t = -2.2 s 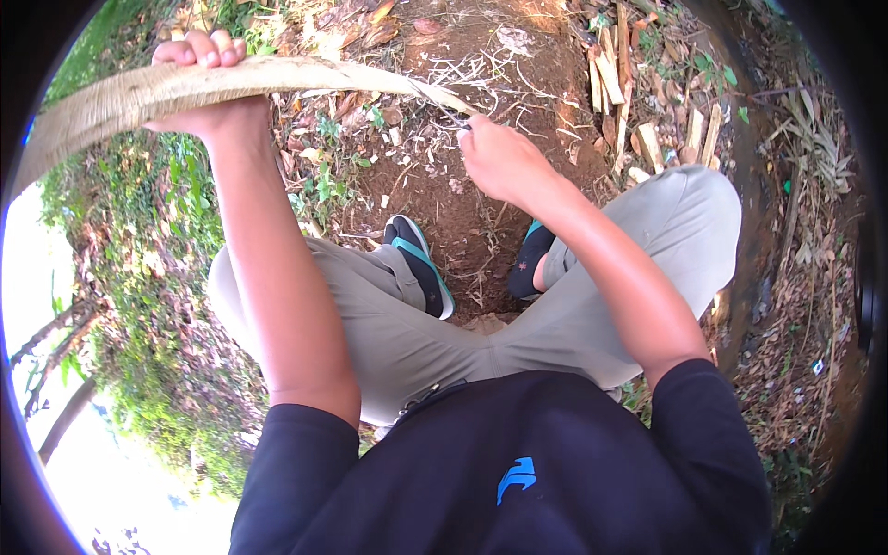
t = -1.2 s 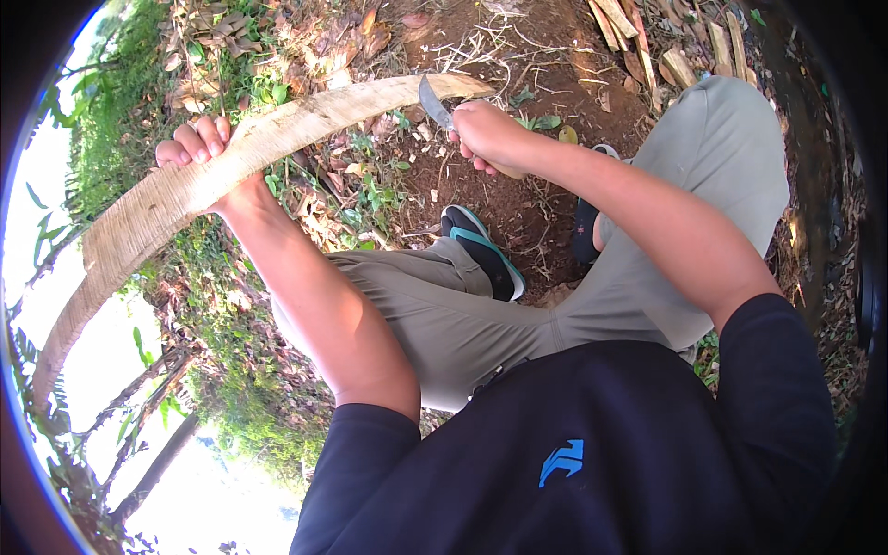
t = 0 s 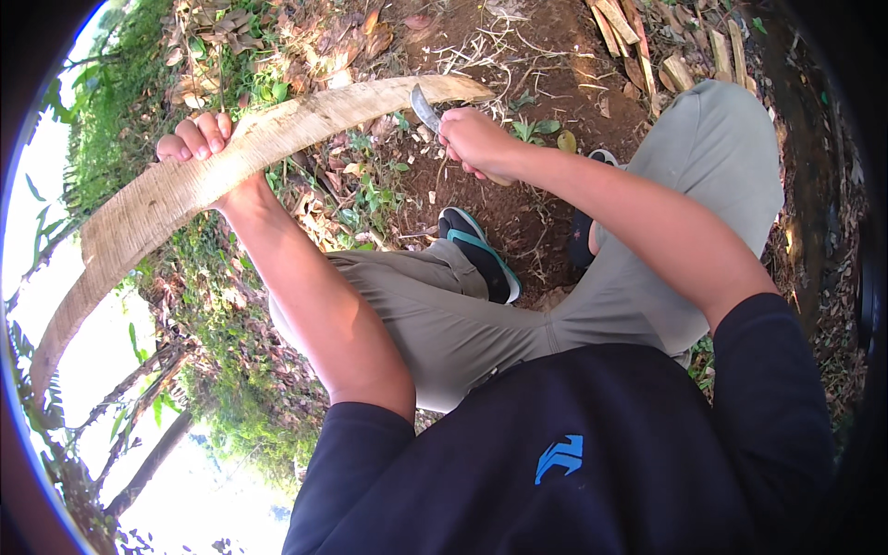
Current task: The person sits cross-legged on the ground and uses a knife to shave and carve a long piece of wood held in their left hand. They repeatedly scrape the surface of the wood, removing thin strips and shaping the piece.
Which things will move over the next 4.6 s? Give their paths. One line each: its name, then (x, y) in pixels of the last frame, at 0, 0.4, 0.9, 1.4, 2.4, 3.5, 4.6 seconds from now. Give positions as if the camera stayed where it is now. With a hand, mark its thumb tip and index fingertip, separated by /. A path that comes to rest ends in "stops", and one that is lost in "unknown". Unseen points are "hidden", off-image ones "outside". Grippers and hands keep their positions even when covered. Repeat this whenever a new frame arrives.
curved knife with wooden handle: (443, 130) (450, 130) (445, 130) (460, 127) (447, 98) (449, 107) (468, 139)
left hand: (155, 159)/(185, 162) (153, 159)/(185, 157) (153, 160)/(186, 161) (152, 157)/(188, 156) (151, 221)/(189, 157) (168, 153)/(195, 148) (167, 148)/(191, 149)
right hand: (445, 130)/(446, 144) (451, 129)/(455, 143) (449, 129)/(456, 143) (462, 132)/(461, 146) (473, 119)/(451, 94) (455, 98)/(465, 92) (480, 143)/(495, 126)

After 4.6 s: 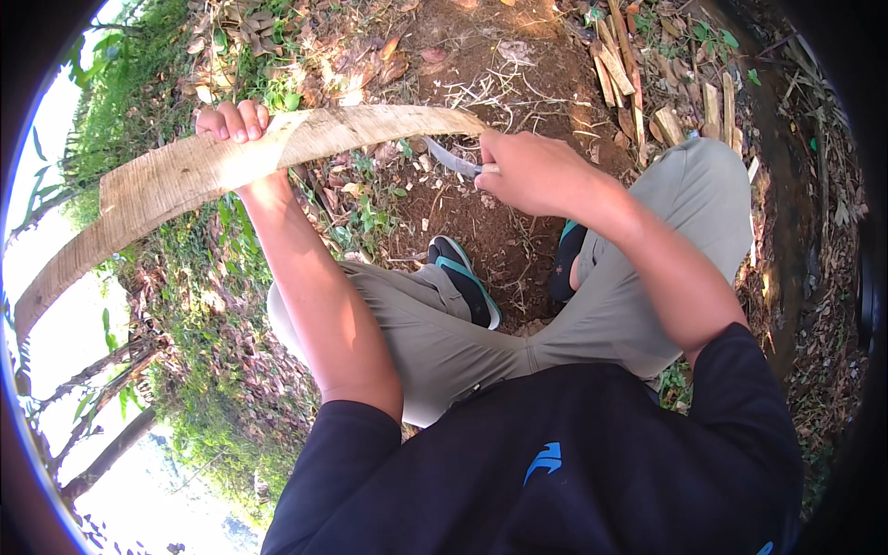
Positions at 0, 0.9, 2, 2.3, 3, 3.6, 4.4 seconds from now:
curved knife with wooden handle: (475, 171) (448, 169) (443, 183) (433, 180) (432, 161) (453, 147) (447, 149)
left hand: (201, 127)/(222, 135) (200, 129)/(223, 133) (182, 142)/(221, 134) (173, 173)/(217, 145) (172, 183)/(205, 143) (172, 166)/(220, 144) (184, 155)/(216, 145)
right hand: (485, 176)/(499, 163) (462, 192)/(474, 178) (445, 190)/(471, 196) (436, 190)/(456, 198) (438, 167)/(462, 180) (465, 151)/(481, 159) (457, 155)/(480, 160)

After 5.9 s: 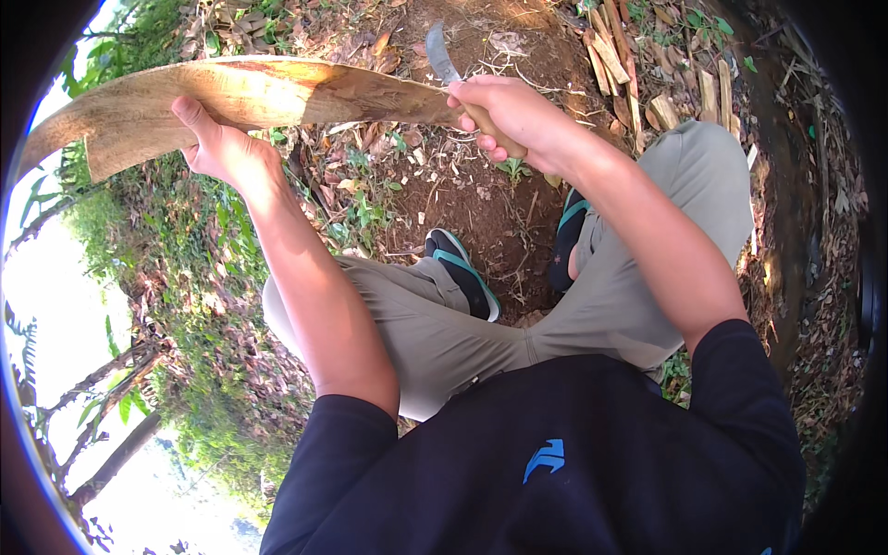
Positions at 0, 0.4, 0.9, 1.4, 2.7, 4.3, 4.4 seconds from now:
curved knife with wooden handle: (458, 87) (449, 104) (442, 99) (428, 98) (442, 91) (429, 88) (416, 84)
left hand: (180, 102)/(180, 100) (194, 89)/(200, 79) (196, 88)/(193, 76) (191, 91)/(197, 77) (195, 86)/(201, 68) (205, 87)/(204, 76) (212, 79)/(207, 71)
right hand: (454, 90)/(456, 110) (459, 112)/(464, 121) (452, 108)/(445, 95) (439, 106)/(430, 90) (448, 98)/(451, 90) (438, 93)/(440, 80) (427, 92)/(427, 74)

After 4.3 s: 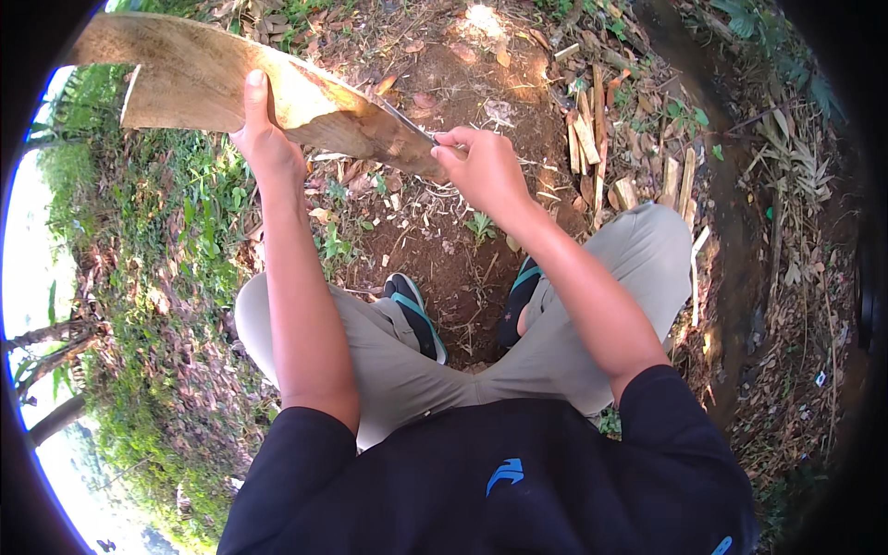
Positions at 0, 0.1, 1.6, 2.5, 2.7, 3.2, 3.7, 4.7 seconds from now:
long flat wooden plank: (258, 90) (261, 85) (338, 10) (362, 91) (365, 90) (349, 84) (297, 58) (292, 63)
curved knife with wooden handle: (434, 143) (426, 137) (481, 135) (441, 116) (451, 134) (455, 139) (451, 140) (431, 128)
left hand: (251, 76)/(247, 65) (259, 71)/(251, 61) (394, 60)/(362, 40) (293, 80)/(298, 86) (286, 84)/(294, 88) (284, 79)/(292, 80) (289, 53)/(288, 40) (293, 45)/(285, 31)
right hand: (442, 150)/(445, 138) (434, 147)/(437, 131) (491, 127)/(498, 160) (451, 112)/(462, 145) (456, 128)/(469, 158) (453, 134)/(465, 162) (447, 143)/(457, 179) (437, 131)/(444, 159)

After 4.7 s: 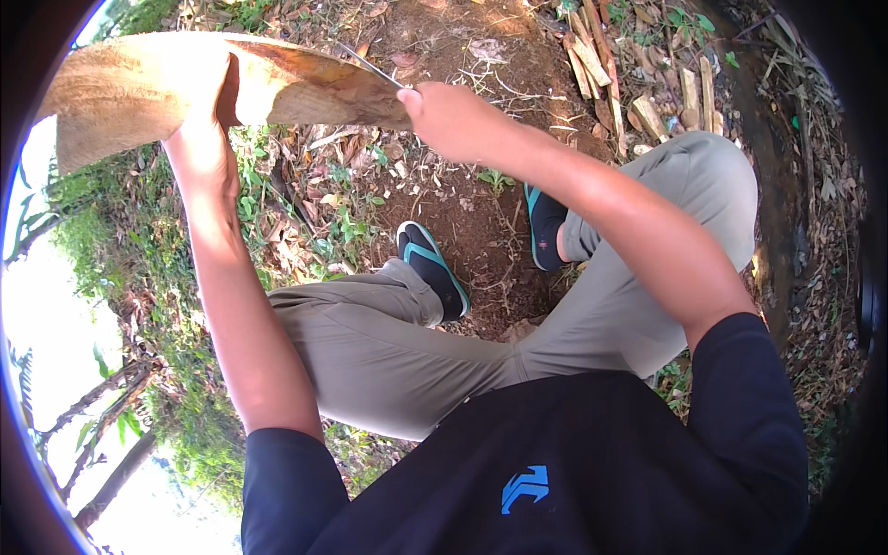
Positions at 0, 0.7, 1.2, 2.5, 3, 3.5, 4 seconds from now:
curved knife with wooden handle: (401, 89) (425, 103) (434, 108) (423, 103) (432, 109) (450, 113) (433, 108)
right hand: (407, 91)/(427, 118) (435, 107)/(439, 142) (437, 113)/(454, 126) (425, 107)/(442, 122) (434, 114)/(448, 130) (441, 117)/(456, 127) (431, 113)/(451, 125)

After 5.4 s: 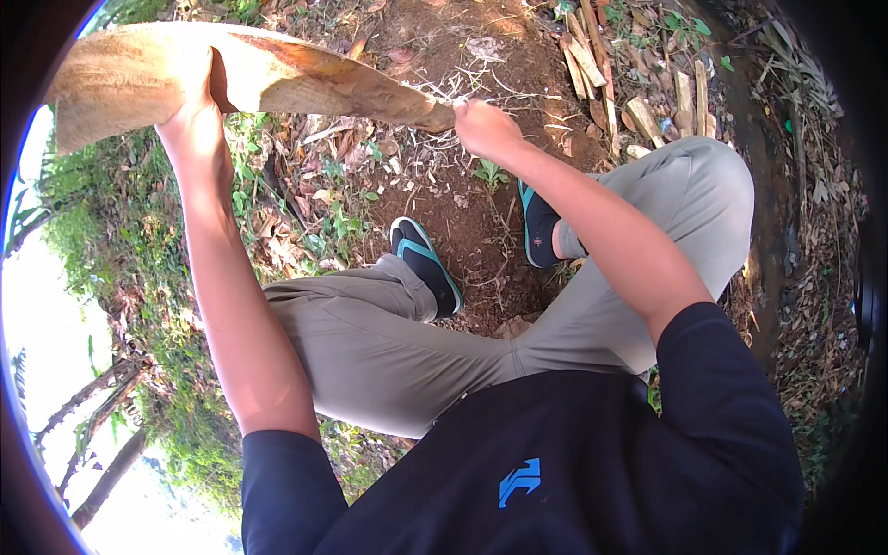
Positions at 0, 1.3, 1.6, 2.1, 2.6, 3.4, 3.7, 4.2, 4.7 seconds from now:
long flat wooden plank: (211, 68) (222, 98) (223, 96) (221, 106) (217, 109) (220, 104) (216, 113) (219, 116) (206, 122)
curved knife with wooden handle: (452, 104) (438, 117) (441, 116) (440, 123) (454, 129) (439, 125) (431, 125) (428, 123) (426, 129)
left hand: (201, 50)/(199, 40) (184, 107)/(222, 72) (198, 90)/(219, 79) (196, 123)/(232, 79) (199, 136)/(237, 75) (194, 93)/(207, 74) (209, 94)/(212, 79) (222, 98)/(224, 81) (219, 98)/(219, 78)
right hand: (463, 108)/(472, 120) (449, 119)/(464, 136) (448, 121)/(465, 137) (454, 128)/(467, 138) (456, 137)/(473, 147) (448, 136)/(452, 158) (439, 134)/(454, 145) stops

